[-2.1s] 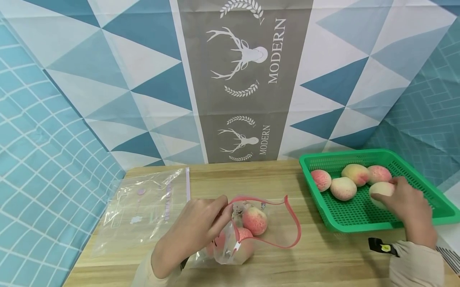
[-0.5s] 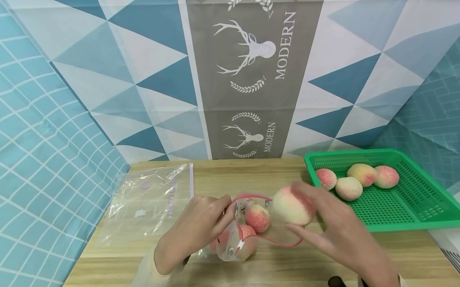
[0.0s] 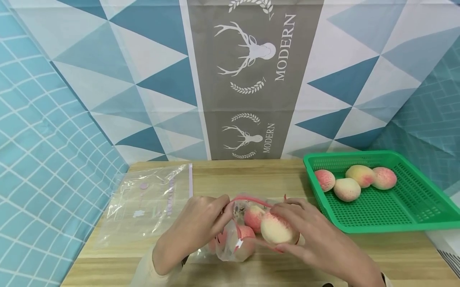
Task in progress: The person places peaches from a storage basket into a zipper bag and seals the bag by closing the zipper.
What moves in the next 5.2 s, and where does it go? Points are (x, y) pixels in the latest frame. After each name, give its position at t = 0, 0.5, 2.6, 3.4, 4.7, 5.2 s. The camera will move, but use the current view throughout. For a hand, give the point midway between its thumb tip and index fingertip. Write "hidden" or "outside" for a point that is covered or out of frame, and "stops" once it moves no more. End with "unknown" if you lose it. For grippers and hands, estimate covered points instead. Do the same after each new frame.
clear bag with red zipper: (246, 230) (247, 228) (248, 259) (207, 271) (238, 247) (243, 237)
cream and pink peach: (278, 227) (278, 229) (267, 248) (244, 260) (260, 247) (260, 243)
right hand: (270, 232) (273, 232) (257, 208) (231, 215) (285, 207) (302, 206)

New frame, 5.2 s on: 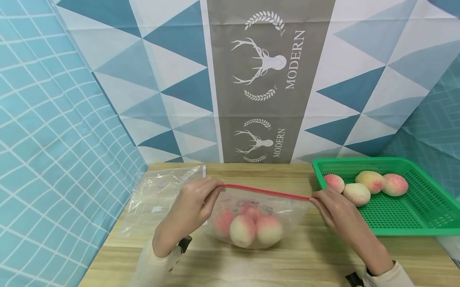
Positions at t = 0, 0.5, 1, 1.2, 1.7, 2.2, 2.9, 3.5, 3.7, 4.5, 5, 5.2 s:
clear bag with red zipper: (255, 216) (251, 219) (247, 177) (249, 176) (245, 178) (254, 175) stops
clear bag with lavender zipper: (161, 198) (161, 198) (161, 198) (161, 198) (161, 198) (161, 204) (182, 196) (215, 214) (221, 218) (254, 222) (246, 221) (241, 215)
cream and pink peach: (269, 230) (266, 235) (269, 193) (268, 186) (266, 175) stops
left hand: (220, 191) (220, 184) (210, 146) (207, 172) (200, 210) (191, 217) (191, 217) (224, 249) (232, 238) (222, 209) (230, 212) (233, 211)
right hand: (309, 204) (299, 213) (282, 152) (281, 155) (284, 170) (278, 202) (263, 230) (250, 232) (251, 234) (269, 234) (267, 232) (275, 225)

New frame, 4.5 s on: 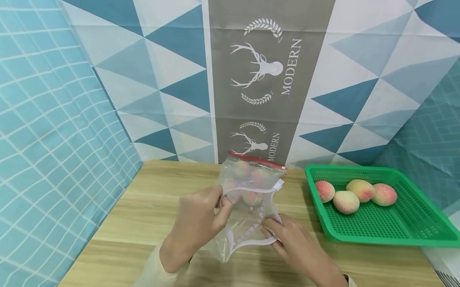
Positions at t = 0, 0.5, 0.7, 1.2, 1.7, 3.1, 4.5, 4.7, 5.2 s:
clear bag with lavender zipper: (243, 215) (236, 216) (232, 210) (222, 207) (217, 204) (211, 201) (211, 203) (211, 204) (213, 207)
cream and pink peach: (346, 203) (346, 203) (346, 203) (346, 203) (342, 201) (347, 200) (321, 177) (294, 178) (239, 195)
left hand: (213, 207) (221, 211) (224, 210) (226, 209) (223, 209) (219, 204) stops
right hand: (259, 234) (257, 233) (265, 226) (328, 182) (338, 198) (347, 199) (321, 181) (295, 184) (241, 201)

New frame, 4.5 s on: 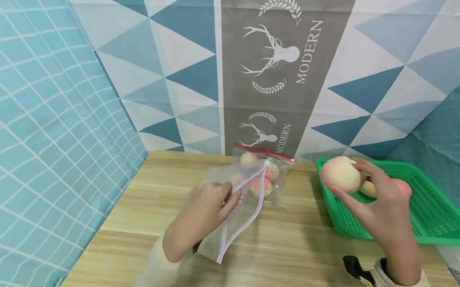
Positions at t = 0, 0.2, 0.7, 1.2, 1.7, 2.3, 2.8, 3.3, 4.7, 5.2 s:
clear bag with lavender zipper: (232, 208) (232, 209) (232, 216) (234, 213) (239, 210) (242, 210) (246, 214) (249, 217) (235, 222) (233, 223)
cream and pink peach: (342, 175) (316, 178) (258, 195) (255, 202) (252, 218) (255, 222) hidden hidden hidden hidden
cream and pink peach: (337, 186) (337, 186) (337, 186) (337, 186) (337, 186) (337, 186) (337, 186) (337, 186) (337, 186) (341, 200)
right hand: (342, 179) (316, 184) (259, 201) (252, 210) (244, 226) (248, 228) (251, 224) (272, 209) (329, 178) (334, 196)

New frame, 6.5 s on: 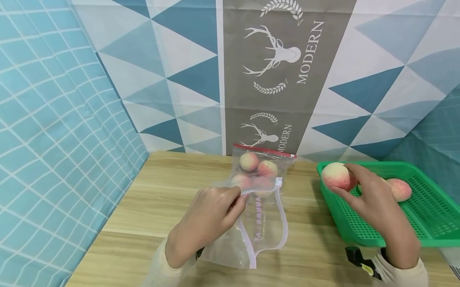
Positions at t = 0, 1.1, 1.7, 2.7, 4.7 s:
cream and pink peach: (338, 178) (308, 214) (292, 219) (286, 226) (284, 231)
right hand: (335, 182) (306, 223) (287, 227) (278, 230) (274, 236)

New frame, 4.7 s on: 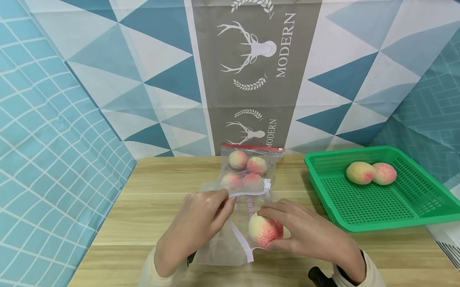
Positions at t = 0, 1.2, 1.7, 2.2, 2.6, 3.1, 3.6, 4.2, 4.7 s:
cream and pink peach: (265, 230) (262, 220) (257, 216) (228, 232) (230, 234) stops
right hand: (259, 234) (258, 228) (258, 231) (268, 235) (265, 231) (268, 225) (269, 224) (270, 224) (272, 215)

